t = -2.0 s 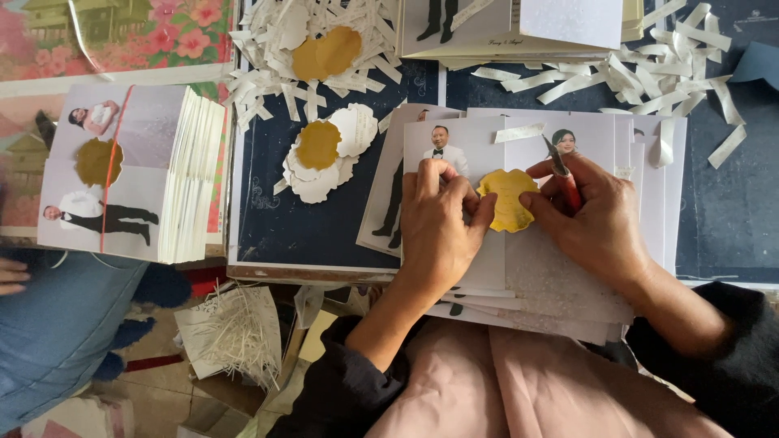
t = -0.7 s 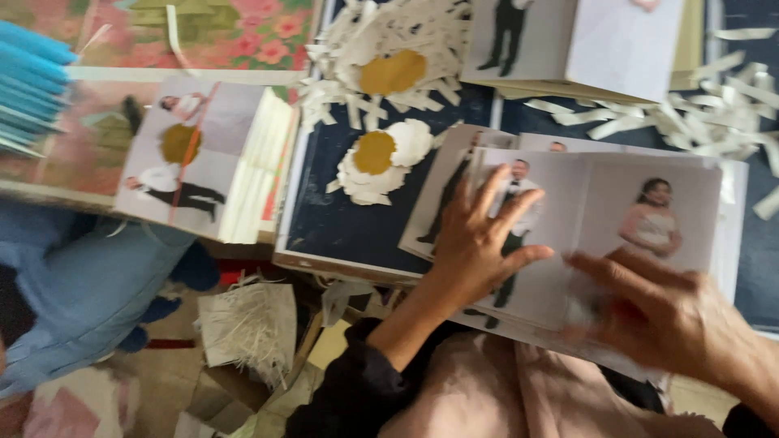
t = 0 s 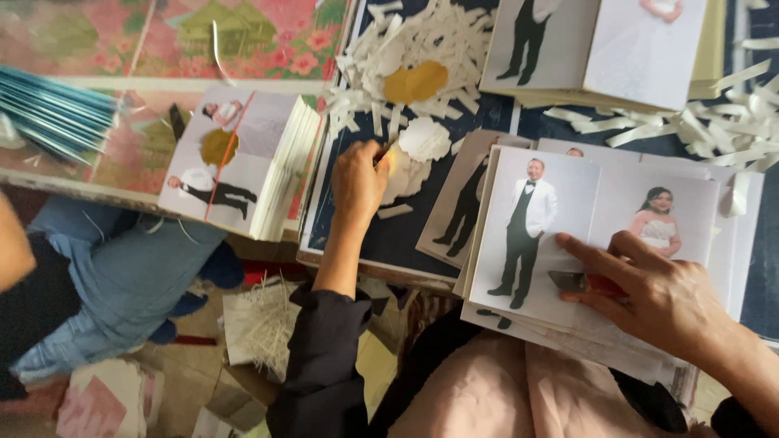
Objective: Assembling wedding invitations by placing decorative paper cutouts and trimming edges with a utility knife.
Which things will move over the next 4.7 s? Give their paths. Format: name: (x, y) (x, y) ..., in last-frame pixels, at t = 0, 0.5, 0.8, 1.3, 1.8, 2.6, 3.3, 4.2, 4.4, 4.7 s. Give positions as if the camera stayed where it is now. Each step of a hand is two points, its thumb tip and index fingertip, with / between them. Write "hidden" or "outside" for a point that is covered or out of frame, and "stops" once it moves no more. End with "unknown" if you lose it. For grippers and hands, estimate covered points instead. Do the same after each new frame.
red utility knife: (594, 283) (594, 289) (594, 285) (593, 287) hidden hidden (640, 244) (632, 243) (624, 246) (614, 243)
gold scalloped paper cutout: (387, 156) hidden hidden hidden (459, 121) stops
gold scalloped paper cutout: hidden hidden hidden (433, 115) (582, 222) (576, 214) (588, 228) (575, 240) (573, 245) (574, 248)
left hand: (387, 163)/(380, 162) (438, 143)/(392, 123) (428, 148)/(459, 112) (430, 117)/(421, 121) (577, 243)/(568, 243) (570, 247)/(564, 254) (585, 240)/(576, 197) (564, 235)/(541, 242) (563, 237)/(539, 246) (562, 241)/(537, 250)
right hand: (573, 298)/(567, 239) (576, 301)/(569, 243) (578, 297)/(570, 239) (574, 300)/(568, 240) (609, 253)/(612, 194) (590, 245)/(561, 205) (615, 242)/(625, 242) (597, 242)/(606, 225) (595, 243)/(608, 231) (593, 246)/(607, 235)

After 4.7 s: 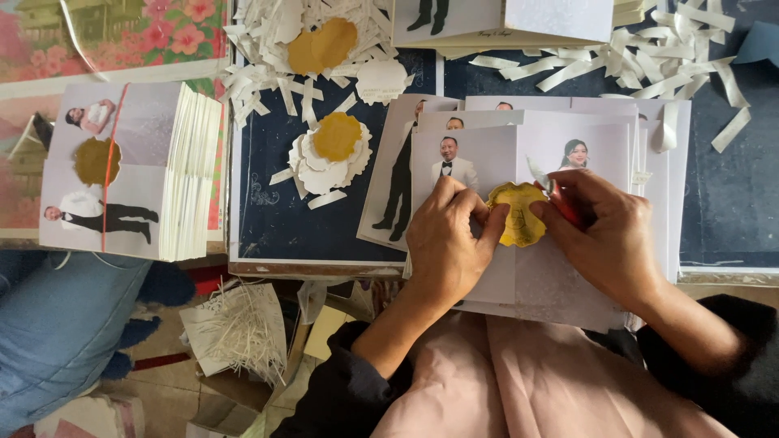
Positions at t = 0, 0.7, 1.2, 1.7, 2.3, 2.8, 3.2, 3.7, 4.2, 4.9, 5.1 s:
red utility knife: (559, 198) (558, 198) (541, 202) (569, 127) (603, 35) (646, 7) outside outside (622, 8) (661, 244) (535, 225)
gold scalloped paper cutout: (336, 136) (338, 137) (324, 121) (478, 199) (473, 199) (473, 199) (474, 200) (477, 200) (487, 205) (514, 208) (521, 203)
wedding photo invitation card: (504, 16) (504, 16) (504, 16) (504, 16) (504, 16) outside outside outside (491, 2) (530, 221) (529, 216)
left hand: (504, 206)/(481, 220) (352, 149)/(327, 143) (322, 138)/(315, 127) (479, 214)/(460, 188) (483, 218)/(460, 188) (482, 221)/(459, 191) (482, 218)/(457, 188) (485, 217)/(454, 186) (491, 218)/(462, 186) (510, 223)/(499, 206) (517, 220)/(521, 191)
right hand: (537, 205)/(551, 190) (540, 207)/(550, 182) (525, 223)/(540, 188) (544, 200)/(548, 183) (598, 38)/(607, 32) (593, 43)/(618, 57) (635, 6)/(665, 5) outside (578, 57)/outside (633, 266)/(635, 211) (549, 242)/(535, 188)

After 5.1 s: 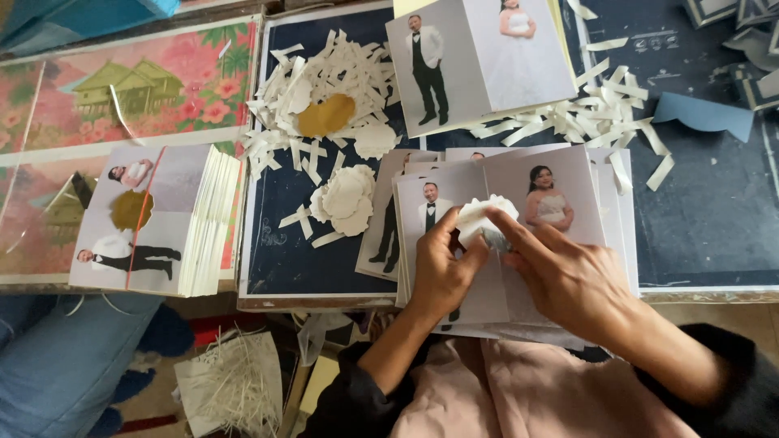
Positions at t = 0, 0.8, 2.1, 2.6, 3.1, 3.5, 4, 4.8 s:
red utility knife: (502, 241) (484, 232) (528, 226) (528, 92) (561, 309) (568, 287) (566, 233) hidden
gold scalloped paper cutout: (375, 140) (375, 140) (375, 140) (375, 140) (372, 134) (405, 158) (467, 200) (465, 204)
gold scalloped paper cutout: (486, 220) (484, 209) (492, 232) (498, 236) hidden hidden hidden hidden
wedding photo invitation card: (480, 56) (480, 56) (480, 56) (477, 53) (488, 223) (470, 233) stops
left hand: (485, 236)/(488, 214) (483, 234)/(483, 180) (480, 226)/(458, 240) (484, 234)/(461, 244) (363, 152)/(358, 136) (371, 131)/(383, 117) (456, 221)/(466, 216) (456, 221)/(467, 234)
right hand: (514, 255)/(497, 210) (488, 246)/(495, 206) (508, 233)/(520, 217) (544, 90)/(547, 80) (573, 307)/(569, 305) (562, 290)/(539, 264) (568, 245)/(557, 226) (552, 188)/(540, 171)

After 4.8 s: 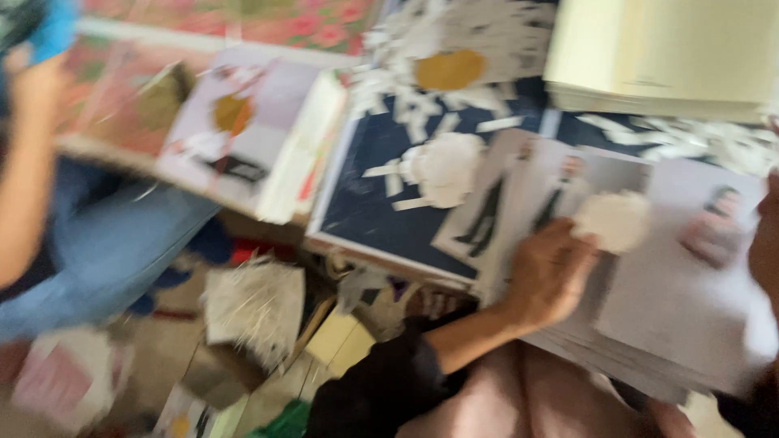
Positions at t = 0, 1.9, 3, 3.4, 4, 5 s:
red utility knife: hidden hidden (748, 238) outside hidden outside
gold scalloped paper cutout: (611, 221) (698, 244) (650, 244) (648, 249) stops
wedding photo invitation card: (621, 255) (616, 252) (641, 252) (641, 252) (641, 252) (649, 259)
loose stack of wedding invitations: (615, 274) (615, 274) (615, 274) (615, 274) (631, 274) (634, 274)
left hand: (594, 237)/(596, 253) (600, 176)/(599, 134) (629, 239)/(595, 242) (588, 258)/(552, 214) (538, 274)/(500, 217) (538, 268)/(500, 218)
right hand: (713, 233)/(701, 209) (708, 255)/(719, 230) (643, 246)/(667, 240) outside outside outside

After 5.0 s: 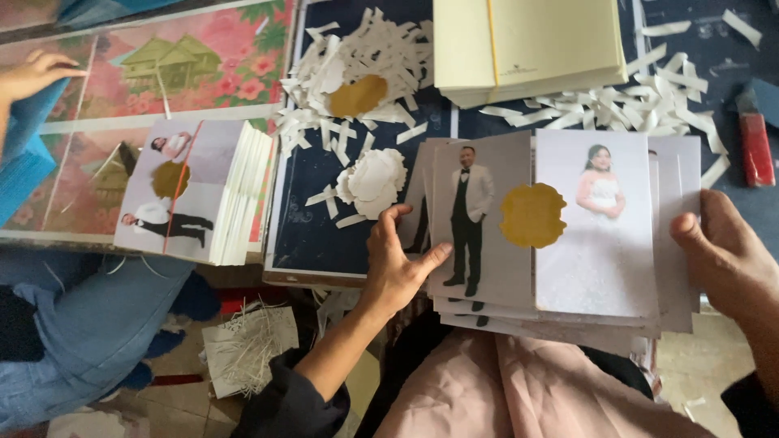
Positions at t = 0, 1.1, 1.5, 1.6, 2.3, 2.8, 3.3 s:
gold scalloped paper cutout: (533, 215) (533, 302) hidden hidden hidden (550, 223) (461, 211)
wedding photo invitation card: (536, 221) (536, 304) hidden hidden hidden (574, 216) (468, 204)
loose stack of wedding invitations: (550, 237) (552, 307) (598, 235) (589, 240) (602, 211) (599, 170) (490, 156)
left hand: (448, 252)/(413, 215) (476, 324)/(464, 283) (460, 299)/(428, 165) (462, 294)/(431, 150) (486, 276)/(437, 142) (497, 219)/(470, 166) (418, 211)/(382, 161)
right hand: (671, 215)/(682, 223) (632, 338)/(690, 277) (649, 296)/(726, 221) (629, 292)/(660, 232) (631, 247)/(658, 196) (588, 231)/(601, 204) unknown

